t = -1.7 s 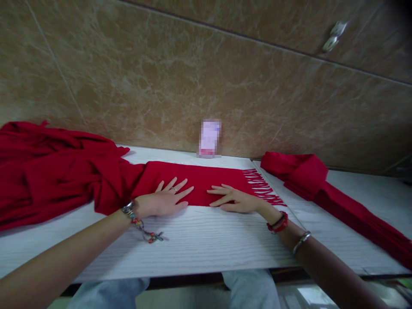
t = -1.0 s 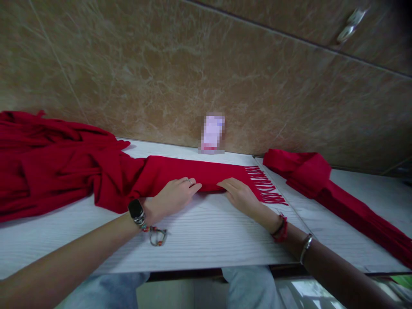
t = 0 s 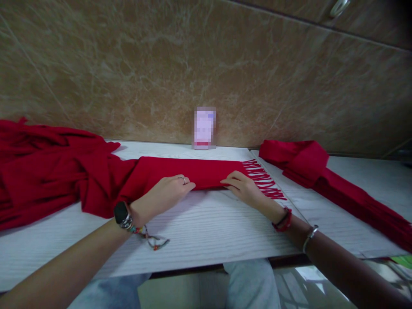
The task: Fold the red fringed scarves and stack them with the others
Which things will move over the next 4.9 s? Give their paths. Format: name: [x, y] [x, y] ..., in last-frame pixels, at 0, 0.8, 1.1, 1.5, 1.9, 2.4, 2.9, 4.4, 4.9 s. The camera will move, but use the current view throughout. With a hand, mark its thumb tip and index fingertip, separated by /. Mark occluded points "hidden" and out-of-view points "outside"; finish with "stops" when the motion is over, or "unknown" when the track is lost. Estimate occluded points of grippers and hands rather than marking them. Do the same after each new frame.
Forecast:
left hand: [185, 191]/[191, 192] [193, 205]/[200, 201] [196, 216]/[201, 201] [196, 202]/[200, 200] [204, 200]/[207, 196] [208, 197]/[215, 193] [208, 200]/[211, 201] [209, 216]/[213, 199] [208, 216]/[213, 199]
right hand: [226, 186]/[219, 185] [232, 201]/[223, 199] [222, 200]/[211, 194] [233, 204]/[222, 198] [226, 195]/[221, 196] [229, 189]/[222, 190] [228, 199]/[224, 200] [218, 185]/[209, 176] [214, 173]/[208, 165]

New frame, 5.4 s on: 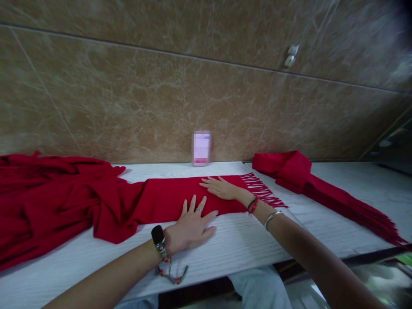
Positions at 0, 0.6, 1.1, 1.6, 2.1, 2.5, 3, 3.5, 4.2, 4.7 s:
left hand: [215, 229]/[217, 212] [216, 229]/[216, 212] [214, 228]/[215, 211] [215, 226]/[215, 212] [214, 210]/[218, 208] [220, 209]/[224, 208] [222, 210]/[224, 213] [224, 217]/[229, 215] [215, 200]/[221, 198] [211, 202]/[216, 192]
right hand: [209, 190]/[199, 184] [210, 191]/[201, 184] [226, 181]/[221, 172] [230, 203]/[222, 192] [241, 208]/[229, 205] [239, 202]/[234, 204] [245, 206]/[242, 211] [248, 213]/[238, 213] [241, 198]/[234, 197] [231, 197]/[226, 190]

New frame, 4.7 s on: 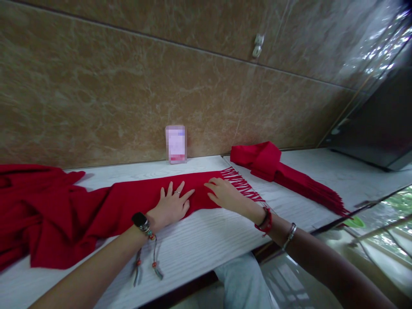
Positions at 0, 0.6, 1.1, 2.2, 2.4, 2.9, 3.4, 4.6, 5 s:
left hand: [188, 201]/[192, 190] [188, 202]/[192, 191] [188, 201]/[192, 191] [193, 206]/[196, 196] [198, 215]/[203, 208] [205, 215]/[205, 210] [204, 208]/[208, 210] [208, 225]/[213, 212] [208, 222]/[211, 206]
right hand: [207, 194]/[203, 187] [200, 188]/[192, 180] [214, 174]/[211, 166] [228, 202]/[219, 190] [230, 206]/[219, 201] [229, 198]/[221, 199] [233, 200]/[227, 205] [207, 185]/[202, 175] [214, 180]/[211, 171]

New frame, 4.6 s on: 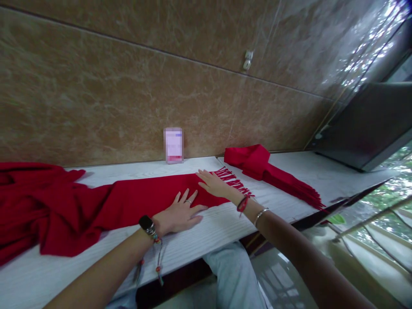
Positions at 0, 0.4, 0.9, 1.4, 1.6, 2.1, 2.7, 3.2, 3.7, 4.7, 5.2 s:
left hand: [203, 218]/[208, 208] [203, 215]/[207, 202] [162, 212]/[167, 197] [144, 219]/[162, 210] [145, 216]/[160, 208] [152, 212]/[155, 213] [157, 216]/[161, 219] [163, 210]/[168, 206] [163, 213]/[156, 193] stops
right hand: [203, 184]/[198, 175] [209, 179]/[206, 172] [198, 192]/[194, 182] [181, 218]/[165, 206] [180, 219]/[164, 206] [186, 209]/[178, 209] [187, 211]/[181, 215] [195, 213]/[185, 214] [177, 207]/[172, 194] [197, 182]/[195, 175] [185, 186]/[181, 175]

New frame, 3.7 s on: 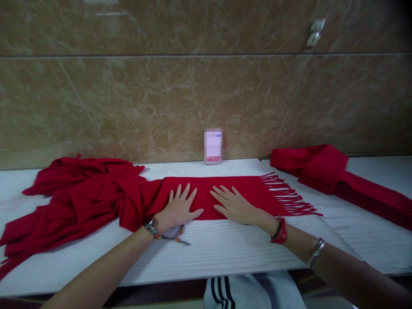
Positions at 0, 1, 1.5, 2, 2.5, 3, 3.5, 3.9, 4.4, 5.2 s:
left hand: [202, 211]/[196, 190] [202, 209]/[194, 189] [202, 208]/[193, 189] [201, 208]/[193, 189] [200, 208]/[193, 188] [200, 219]/[204, 201] [191, 210]/[205, 206] [203, 211]/[205, 212] [203, 224]/[213, 220] [200, 214]/[211, 209]
right hand: [215, 207]/[210, 193] [236, 184]/[233, 176] [224, 186]/[220, 175] [256, 183]/[253, 176] [208, 200]/[206, 186] [219, 207]/[212, 195] [227, 213]/[211, 209] [225, 208]/[223, 212] [224, 221]/[219, 223] [226, 209]/[219, 210]

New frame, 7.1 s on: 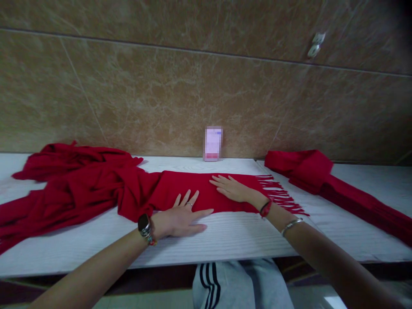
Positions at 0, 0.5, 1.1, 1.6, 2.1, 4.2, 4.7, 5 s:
red fringed scarf: [169, 189] [169, 189] [169, 189] [169, 189] [169, 189] hidden [158, 196] [159, 196]
left hand: [207, 229]/[212, 211] [207, 227]/[211, 210] [208, 224]/[213, 212] [204, 209]/[207, 195] [204, 208]/[208, 197] unknown
right hand: [218, 190]/[209, 183] [223, 183]/[217, 176] [233, 212]/[221, 201] [217, 195]/[213, 183] [243, 183]/[241, 175] [207, 197]/[201, 186] [213, 197]/[208, 186] [210, 202]/[201, 192]

